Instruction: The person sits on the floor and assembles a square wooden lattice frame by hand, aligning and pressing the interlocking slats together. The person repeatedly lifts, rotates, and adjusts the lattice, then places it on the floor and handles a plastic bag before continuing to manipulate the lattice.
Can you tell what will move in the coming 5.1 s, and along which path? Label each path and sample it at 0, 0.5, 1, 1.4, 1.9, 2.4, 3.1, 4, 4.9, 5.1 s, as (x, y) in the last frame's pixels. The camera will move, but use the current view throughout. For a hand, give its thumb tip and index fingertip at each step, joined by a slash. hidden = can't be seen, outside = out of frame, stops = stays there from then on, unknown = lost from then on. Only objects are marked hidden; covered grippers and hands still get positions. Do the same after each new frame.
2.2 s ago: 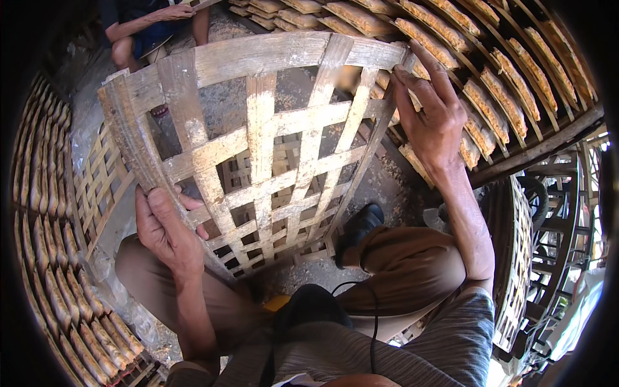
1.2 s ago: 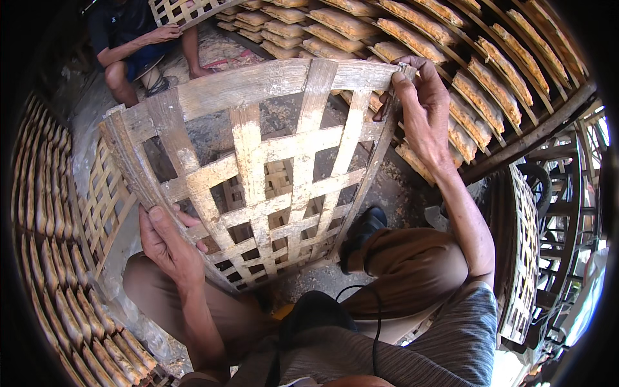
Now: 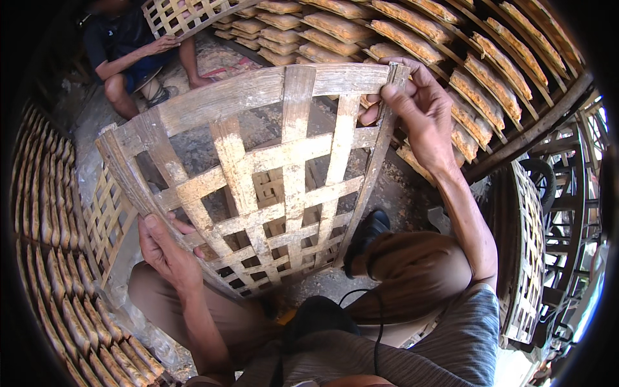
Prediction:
woven bamboo lattice tray with pale residue: (263, 192) (259, 199) (259, 201) (258, 201) (254, 194) (256, 198) (250, 193) (251, 188) (241, 190) (239, 188)
left hand: (145, 218)/(166, 210) (154, 223)/(173, 213) (152, 227)/(167, 212) (150, 221)/(169, 211) (145, 219)/(167, 214) (156, 230)/(173, 224) (146, 216)/(170, 211) (147, 217)/(166, 207) (135, 224)/(158, 212) (136, 219)/(158, 206)
right hand: (392, 83)/(382, 68) (373, 109)/(381, 81) (383, 113)/(392, 90) (403, 101)/(396, 87) (370, 146)/(366, 108) (359, 141)/(364, 102) (377, 142)/(366, 137) (351, 164)/(343, 147) (356, 150)/(343, 136) (363, 143)/(340, 128)

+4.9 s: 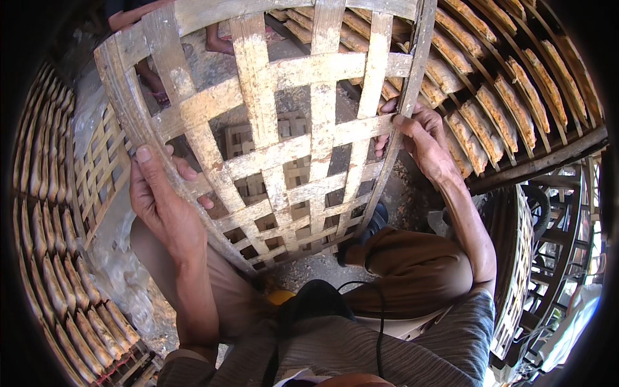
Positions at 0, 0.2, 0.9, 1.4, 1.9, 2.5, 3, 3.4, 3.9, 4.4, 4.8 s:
woven bamboo lattice tray with pale residue: (277, 134) (275, 130) (269, 137) (265, 126) (303, 121) (297, 114) (297, 126) (271, 126) (264, 118) stops
left hand: (139, 150)/(167, 145) (141, 145)/(167, 138) (142, 142)/(171, 140) (139, 136)/(161, 130) (181, 129)/(203, 140) (182, 130)/(204, 139) (187, 130)/(212, 136) (162, 134)/(185, 134) (145, 135)/(167, 134) stops
right hand: (394, 123)/(382, 107) (404, 117)/(382, 99) (378, 124)/(378, 100) (390, 103)/(374, 106) (426, 87)/(407, 84) (432, 93)/(406, 85) (442, 97)/(429, 89) (391, 99)/(379, 90) (382, 106)/(368, 108) (378, 124)/(368, 124) (370, 129)/(364, 122)

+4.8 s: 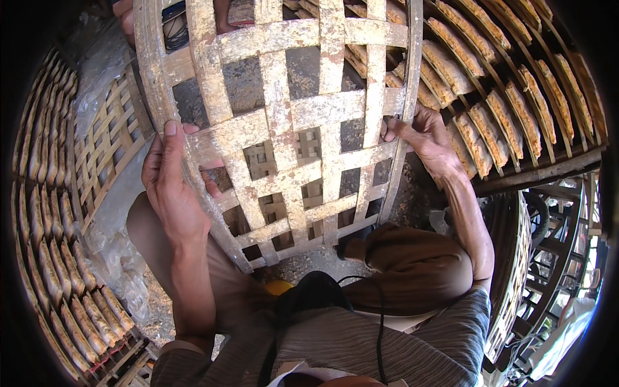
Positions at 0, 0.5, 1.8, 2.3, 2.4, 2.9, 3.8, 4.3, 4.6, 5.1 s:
woven bamboo lattice tray with pale residue: (288, 116) (279, 111) (270, 111) (277, 113) (276, 115) (266, 125) (242, 124) (226, 119) (228, 94) (259, 82)
left hand: (166, 129)/(188, 125) (162, 127)/(183, 127) (161, 139)/(182, 132) (159, 145)/(177, 137) (158, 146)/(176, 137) (153, 152)/(169, 139) (135, 160)/(149, 147) (137, 162)/(152, 150) (141, 150)/(168, 142) (185, 144)/(182, 142)
right hand: (389, 128)/(383, 121) (391, 125)/(385, 106) (399, 131)/(399, 122) (409, 135)/(400, 133) (408, 141)/(401, 136) (428, 133)/(412, 141) (383, 185)/(381, 154) (384, 173)/(409, 180) (446, 95)/(448, 75) (417, 89)/(408, 103)

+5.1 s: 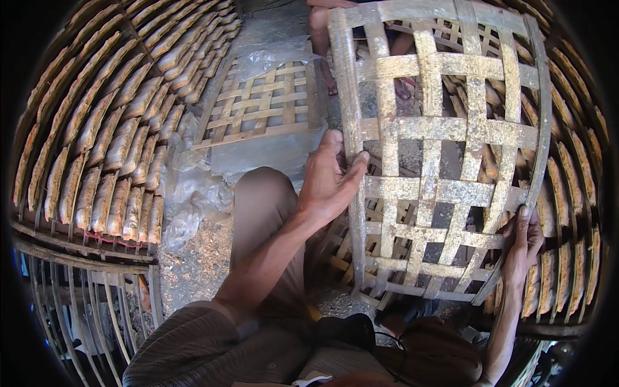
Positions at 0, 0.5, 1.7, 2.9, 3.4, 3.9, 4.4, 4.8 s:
woven bamboo lattice tray with pale residue: (440, 145) (431, 157) (408, 178) (408, 188) (423, 187) (416, 193) (421, 209) (431, 199)
left hand: (366, 149)/(360, 146) (354, 151)/(349, 143) (331, 130)/(337, 140) (344, 135)/(348, 134) (366, 161)/(368, 155) (370, 153)/(363, 160) (372, 166)/(373, 162) (374, 167)/(381, 173)
right hand: (526, 207)/(516, 215) (516, 212)/(504, 216) (484, 214)/(472, 225) (489, 212)/(476, 226) (501, 209)/(490, 218) (497, 209)/(481, 221) (499, 208)/(487, 211) (507, 208)/(495, 209)

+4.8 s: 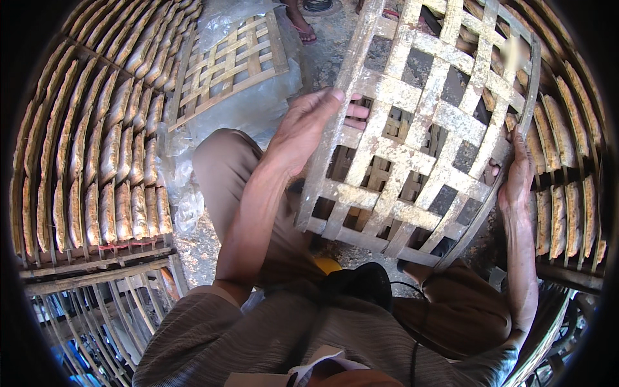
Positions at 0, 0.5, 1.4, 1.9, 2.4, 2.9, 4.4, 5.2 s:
woven bamboo lattice tray with pale residue: (427, 121) (413, 141) (440, 109) (443, 72) (441, 53) (428, 54) (432, 124) (439, 113)
clear plastic sheet: (227, 17) (227, 17) (227, 17) (227, 17) (227, 17) (227, 17) (242, 19) (230, 35)
left hand: (347, 94)/(360, 100) (357, 113)/(348, 111) (352, 93)/(343, 118) (326, 83)/(334, 111) (331, 84)/(337, 106) (332, 86)/(347, 99) (220, 11)/(210, 9) (209, 50)/(183, 23)
right hand: (519, 128)/(506, 130) (518, 132)/(507, 124) (522, 139)/(503, 134) (521, 137)/(497, 135) (525, 133)/(497, 132) (526, 137)/(506, 143) (489, 158)/(485, 168) (498, 153)/(491, 162)

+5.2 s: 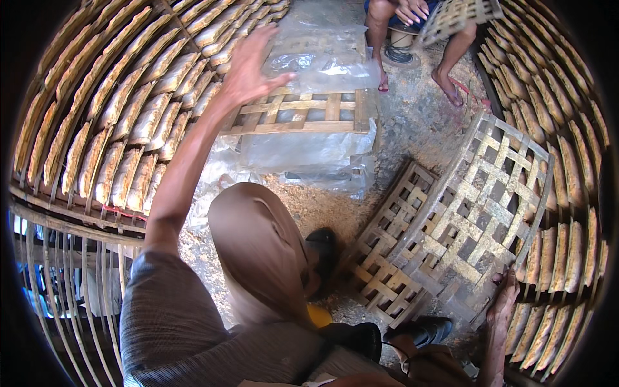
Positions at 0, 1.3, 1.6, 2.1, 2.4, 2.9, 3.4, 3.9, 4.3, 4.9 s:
woven bamboo lattice tray with pale residue: (479, 215) (549, 131) (384, 52) (274, 42) (304, 85) stops
clear plastic sheet: (319, 63) (290, 80) (264, 82) hidden hidden hidden hidden hidden hidden hidden
tan woven bamboo lattice tray: (399, 247) (399, 247) (399, 247) (399, 247) (399, 247) (405, 243) (415, 246) (469, 232) (470, 239) (461, 229)
left hand: (294, 71)/(277, 28) (253, 114)/(243, 104) (266, 121)/(256, 96) (265, 158)/(263, 147) (219, 193)/(215, 182) (269, 123)/(282, 104) (407, 199)/(400, 196) (412, 196)/(415, 191) (400, 198)/(404, 196) (415, 190)/(417, 188)
right hand: (514, 268)/(505, 272) (595, 249)/(577, 253) (543, 89)/(524, 99) (363, 24)/(359, 38) (407, 111)/(408, 106) (428, 264)/(440, 266) (459, 256)/(461, 259) (501, 232)/(508, 236) (511, 227)/(521, 240) (490, 232)/(496, 240)

